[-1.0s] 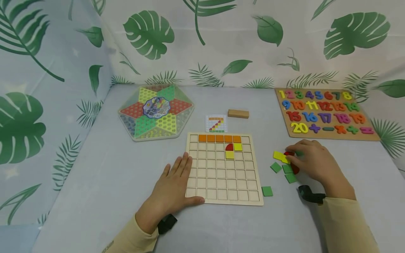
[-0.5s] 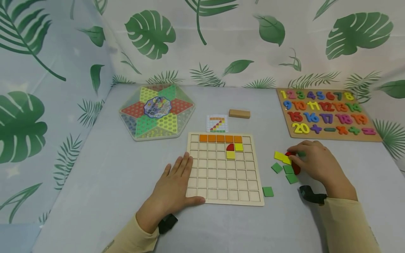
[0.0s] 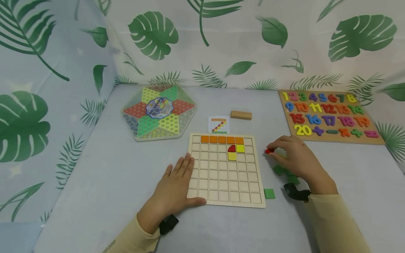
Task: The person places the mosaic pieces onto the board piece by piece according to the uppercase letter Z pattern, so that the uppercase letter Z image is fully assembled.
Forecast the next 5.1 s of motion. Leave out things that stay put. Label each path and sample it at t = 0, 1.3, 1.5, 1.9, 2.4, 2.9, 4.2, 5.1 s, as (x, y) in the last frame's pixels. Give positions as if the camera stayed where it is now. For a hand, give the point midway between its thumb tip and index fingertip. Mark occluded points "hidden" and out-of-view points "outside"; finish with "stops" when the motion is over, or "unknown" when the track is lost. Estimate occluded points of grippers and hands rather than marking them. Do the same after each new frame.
red quarter-circle mosaic piece: (269, 151) (222, 157) stops
yellow square mosaic piece: (280, 157) (280, 157) (280, 157) (280, 157) (280, 157) (280, 157) (249, 160) (223, 164)
right hand: (274, 153) (227, 158) (227, 158) (232, 156) (252, 153) (275, 156) (252, 161) (227, 165)

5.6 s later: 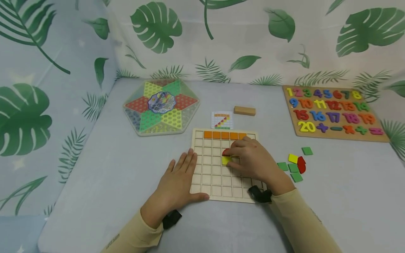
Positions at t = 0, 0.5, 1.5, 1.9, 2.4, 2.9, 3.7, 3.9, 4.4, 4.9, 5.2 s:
red quarter-circle mosaic piece: (301, 161) (301, 161) (303, 163) (303, 162) (301, 159) (269, 154) (218, 160) stops
right hand: (233, 160) (258, 157) (307, 164) (308, 163) (304, 160) (274, 156) (223, 162) (222, 163) (222, 163) (221, 164) (226, 161)

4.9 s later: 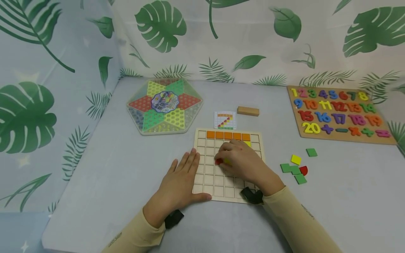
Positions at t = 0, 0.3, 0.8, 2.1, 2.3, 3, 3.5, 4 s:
yellow square mosaic piece: (296, 160) (296, 160) (296, 160) (300, 159) (296, 159) (247, 161) (221, 168) (219, 170)
right hand: (224, 164) (229, 162) (256, 160) (302, 161) (298, 161) (251, 162) (225, 168) (224, 169)

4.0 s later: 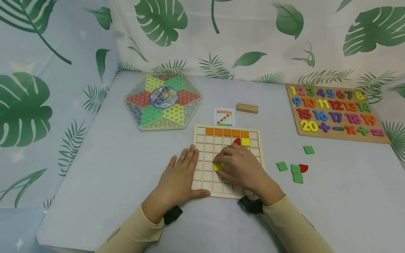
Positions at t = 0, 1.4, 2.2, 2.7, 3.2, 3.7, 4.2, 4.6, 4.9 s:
red quarter-circle mosaic piece: (304, 168) hidden (305, 168) (302, 167) (297, 163) (296, 163) (288, 160) (248, 161) (222, 163)
right hand: (224, 166) (277, 159) (309, 168) (306, 167) (302, 165) (299, 165) (293, 163) (254, 162) (228, 164)

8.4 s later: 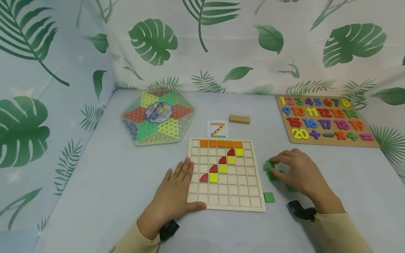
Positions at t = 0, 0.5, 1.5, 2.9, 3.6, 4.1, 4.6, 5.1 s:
green square mosaic piece: (269, 166) (232, 176) (203, 188) stops
green square mosaic piece: (271, 176) (271, 176) (271, 176) hidden (274, 175) (272, 174) (269, 173) (228, 182)
right hand: (277, 166) (239, 177) (211, 187) (250, 168) (277, 175) (274, 175) (274, 175) (234, 184)

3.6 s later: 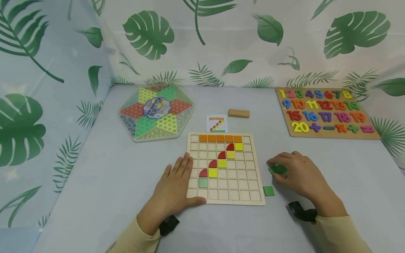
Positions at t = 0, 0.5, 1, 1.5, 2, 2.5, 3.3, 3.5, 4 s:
green square mosaic piece: (273, 169) (272, 168) (268, 168) (227, 178) (212, 182) stops
right hand: (277, 170) (273, 170) (274, 169) (233, 179) (219, 182) (220, 182) (239, 176) (249, 172) (275, 171)

